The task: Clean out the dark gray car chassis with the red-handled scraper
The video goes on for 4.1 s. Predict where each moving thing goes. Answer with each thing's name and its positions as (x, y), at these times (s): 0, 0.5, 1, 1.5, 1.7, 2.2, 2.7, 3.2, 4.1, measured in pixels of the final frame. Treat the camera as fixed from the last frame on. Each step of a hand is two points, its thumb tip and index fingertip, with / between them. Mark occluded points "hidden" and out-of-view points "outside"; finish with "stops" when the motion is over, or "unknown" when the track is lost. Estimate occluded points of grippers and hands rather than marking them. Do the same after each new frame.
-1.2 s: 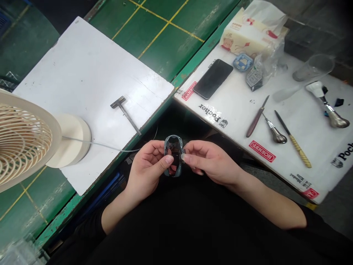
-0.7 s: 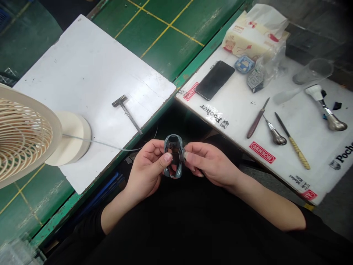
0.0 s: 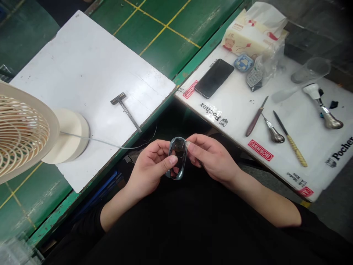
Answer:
dark gray model car chassis: (177, 158) (176, 157) (176, 157) (179, 154) (178, 156) (177, 153) (179, 157) (180, 155) (182, 151)
left hand: (178, 159)/(176, 151) (177, 156)/(175, 149) (174, 153)/(175, 148) (181, 164)/(177, 148) (178, 164)/(173, 153) (173, 158)/(168, 150) (172, 148)/(172, 149) (174, 150)/(176, 149) (175, 157)/(176, 144)
right hand: (185, 145)/(184, 152) (181, 152)/(185, 157) (177, 158)/(180, 153) (186, 154)/(187, 156) (184, 160)/(183, 160) (184, 152)/(185, 155) (185, 140)/(187, 146) (189, 139)/(190, 146) (190, 143)/(192, 150)

